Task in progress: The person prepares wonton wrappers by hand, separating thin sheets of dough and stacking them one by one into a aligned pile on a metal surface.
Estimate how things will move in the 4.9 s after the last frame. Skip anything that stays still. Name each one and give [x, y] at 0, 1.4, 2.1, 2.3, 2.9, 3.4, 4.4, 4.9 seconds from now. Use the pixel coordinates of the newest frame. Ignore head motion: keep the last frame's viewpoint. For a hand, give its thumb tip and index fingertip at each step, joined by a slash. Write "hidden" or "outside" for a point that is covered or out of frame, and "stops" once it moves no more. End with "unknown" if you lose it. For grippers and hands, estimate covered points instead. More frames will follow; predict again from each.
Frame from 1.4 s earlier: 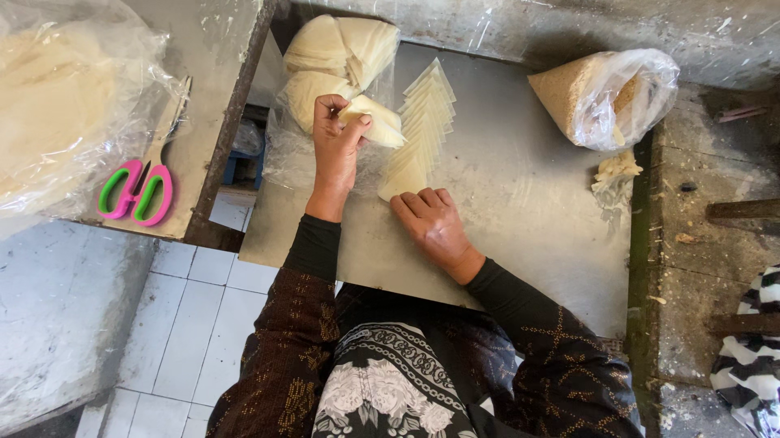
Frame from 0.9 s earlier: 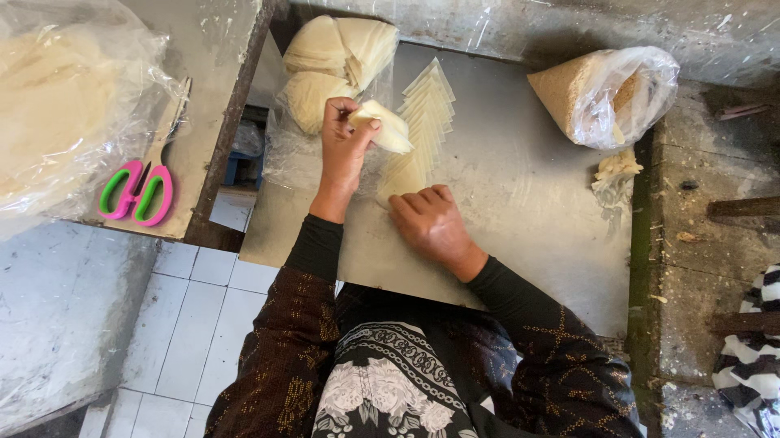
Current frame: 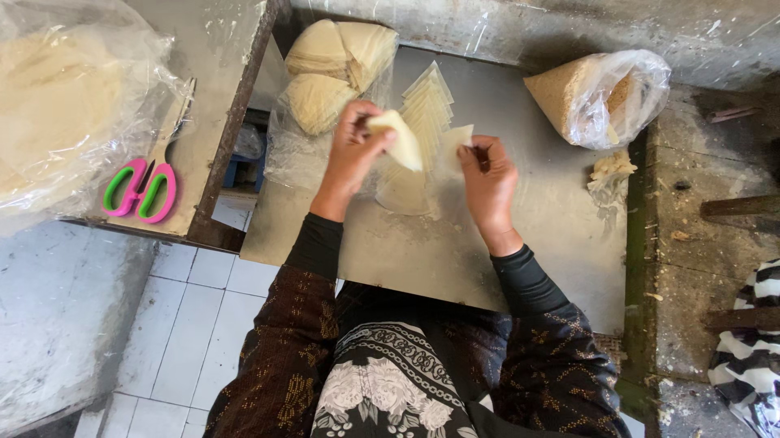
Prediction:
small stack of wonton wrappers: [400, 139] [389, 132] [417, 154] [424, 150] [424, 149] [426, 151] [373, 124] [376, 125]
thin triangular wonton wrapper: [455, 147] [401, 189] [403, 203] [403, 203] [403, 203] [403, 203] hidden hidden
thin triangular wonton wrapper: hidden hidden hidden hidden hidden [437, 174] [399, 195] [401, 197]
left hand: [393, 133]/[381, 115] [383, 126]/[366, 110] [415, 151]/[406, 131] [421, 164]/[421, 131] [427, 164]/[423, 132] [427, 165]/[426, 137] [370, 115]/[353, 99] [374, 115]/[358, 100]
right hand: [460, 151]/[463, 147] [401, 223]/[395, 209] [420, 184]/[432, 164] [427, 174]/[439, 158] [439, 171]/[438, 163] [447, 166]/[444, 163] [424, 217]/[411, 200] [409, 230]/[402, 218]

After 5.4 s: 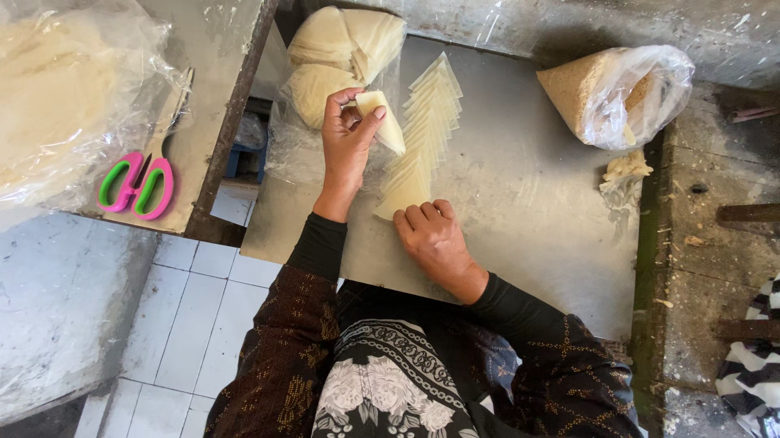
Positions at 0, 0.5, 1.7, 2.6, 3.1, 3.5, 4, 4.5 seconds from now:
small stack of wonton wrappers: [383, 120] [384, 121] [433, 145] [424, 156] [436, 159] [437, 149] [432, 164] [396, 124]
thin triangular wonton wrapper: hidden hidden hidden [459, 157] [463, 142] [452, 149] [453, 158] [461, 149]
left hand: [381, 110]/[364, 94] [384, 111]/[369, 94] [435, 159]/[430, 127] [427, 154]/[419, 120] [436, 154]/[430, 125] [442, 161]/[436, 128] [436, 160]/[430, 131] [393, 118]/[377, 94]
right hand: [410, 232]/[402, 215] [409, 233]/[404, 222] [439, 170]/[446, 160] [475, 160]/[473, 154] [466, 155]/[468, 150] [452, 169]/[449, 161] [473, 154]/[464, 148] [458, 164]/[462, 157]

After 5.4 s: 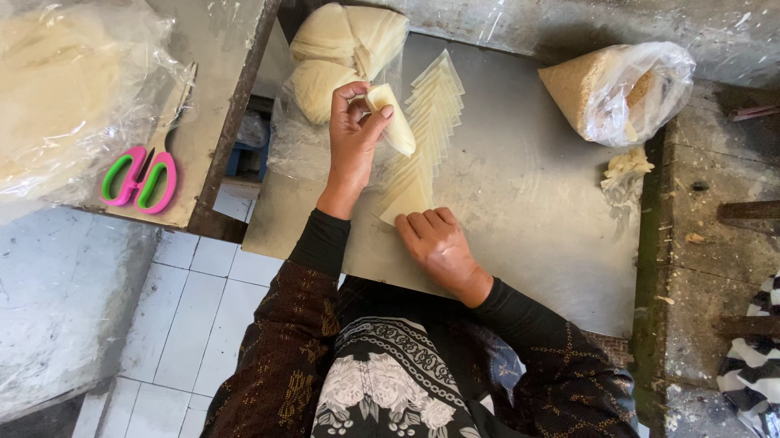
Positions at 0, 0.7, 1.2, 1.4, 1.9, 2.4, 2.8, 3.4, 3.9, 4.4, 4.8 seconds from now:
small stack of wonton wrappers: [392, 119] [393, 121] [423, 137] [434, 142] [431, 140] [434, 156] [430, 153] [400, 125] stops
thin triangular wonton wrapper: hidden hidden hidden hidden hidden [448, 148] [454, 149] [410, 208] [405, 213] [401, 215] [399, 217]
left hand: [390, 110]/[370, 89] [392, 113]/[372, 91] [425, 133]/[411, 105] [434, 145]/[428, 118] [437, 151]/[430, 125] [436, 151]/[429, 124] [433, 147]/[423, 123] [397, 117]/[380, 96] stops
right hand: [410, 239]/[401, 218] [405, 240]/[397, 223] [428, 176]/[440, 153] [427, 167]/[442, 143] [435, 163]/[444, 154] [456, 151]/[456, 148] [452, 154]/[454, 147] [419, 240]/[412, 218] [414, 245]/[406, 221] [405, 242]/[400, 220] [394, 244]/[399, 224]

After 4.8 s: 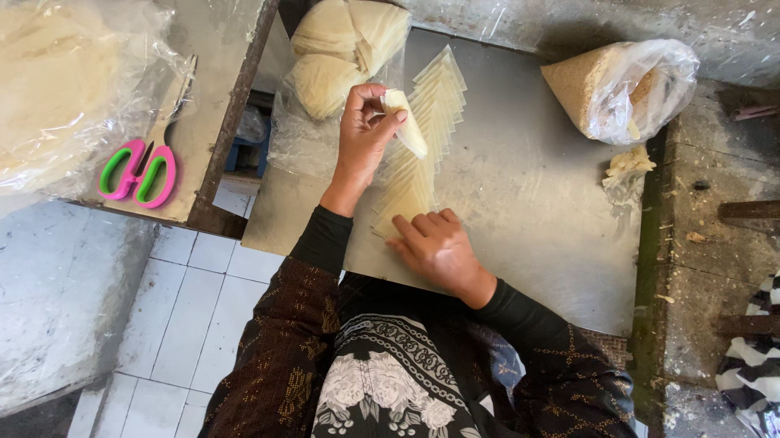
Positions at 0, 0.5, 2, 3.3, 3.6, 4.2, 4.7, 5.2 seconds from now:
small stack of wonton wrappers: [406, 124] [437, 138] [402, 121] [437, 138] [436, 149] stops
left hand: [403, 114]/[386, 92] [438, 146]/[432, 118] [397, 110]/[381, 91] [435, 132]/[433, 120] [437, 140]/[434, 120] [441, 148]/[436, 124] [442, 151]/[438, 124] [436, 146]/[431, 120]
right hand: [395, 241]/[400, 221] [440, 157]/[452, 137] [410, 260]/[400, 234] [433, 163]/[448, 138] [449, 154]/[452, 140] [442, 159]/[446, 144] [458, 145]/[455, 144] [461, 146]/[460, 140]

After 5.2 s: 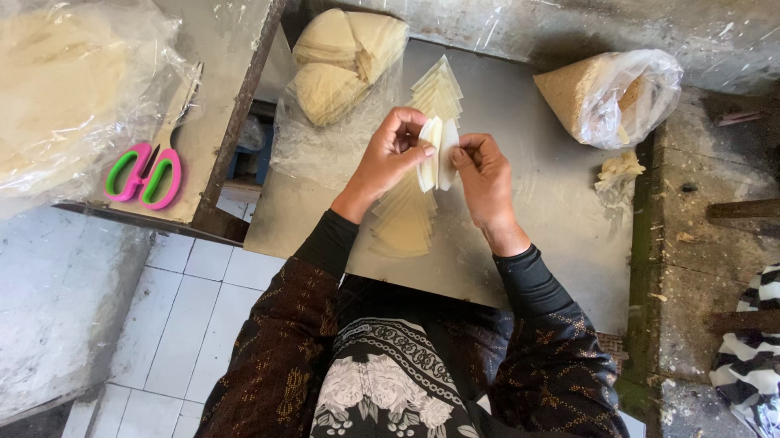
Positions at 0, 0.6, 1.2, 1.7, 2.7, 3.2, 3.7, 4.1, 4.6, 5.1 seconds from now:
small stack of wonton wrappers: [428, 153] [404, 122] [404, 123] [406, 123] [428, 147] [412, 127] [411, 128] [413, 129] [413, 131] [421, 134]
thin triangular wonton wrapper: [448, 155] [402, 219] [402, 232] [399, 233] [400, 245] hidden hidden hidden hidden hidden
thin triangular wonton wrapper: hidden hidden hidden hidden [454, 159] [403, 230] [398, 242] [398, 243] [398, 241] [397, 253]
left hand: [432, 150]/[426, 126] [399, 117]/[383, 93] [401, 116]/[387, 94] [403, 118]/[388, 94] [429, 143]/[424, 116] [409, 123]/[396, 96] [410, 124]/[397, 97] [411, 125]/[399, 99] [413, 127]/[401, 100] [420, 128]/[411, 105]
right hand: [455, 151]/[455, 145] [414, 248]/[406, 224] [404, 268]/[395, 244] [402, 270]/[392, 245] [458, 168]/[457, 161] [408, 262]/[400, 235] [404, 276]/[395, 249] [403, 277]/[396, 250] [404, 273]/[396, 247] [406, 254]/[416, 233]

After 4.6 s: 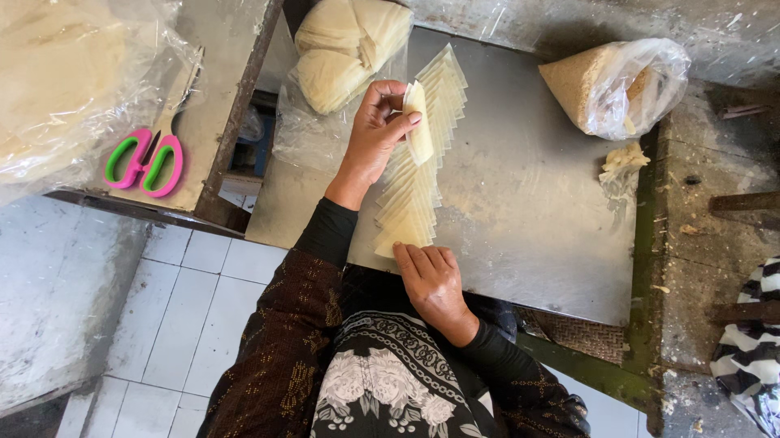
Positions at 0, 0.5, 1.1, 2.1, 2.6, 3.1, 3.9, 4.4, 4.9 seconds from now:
small stack of wonton wrappers: [417, 123] [425, 126] [439, 139] [440, 138] [434, 142] [411, 121] [413, 122] [416, 123] [445, 138]
thin triangular wonton wrapper: hidden hidden hidden hidden [449, 145] [409, 234] [400, 244] [396, 247] [401, 255]
left hand: [417, 119]/[405, 92] [424, 121]/[415, 97] [436, 138]/[434, 122] [441, 143]/[437, 127] [441, 142]/[432, 124] [409, 111]/[395, 97] [412, 113]/[400, 99] [413, 113]/[402, 99] [438, 134]/[438, 125]
right hand: [407, 267]/[399, 241] [409, 247]/[419, 227] [439, 159]/[453, 141] [447, 153]/[455, 142] [457, 154]/[461, 150] [417, 268]/[410, 241] [407, 268]/[400, 252] [390, 276]/[399, 252] [438, 162]/[457, 139]

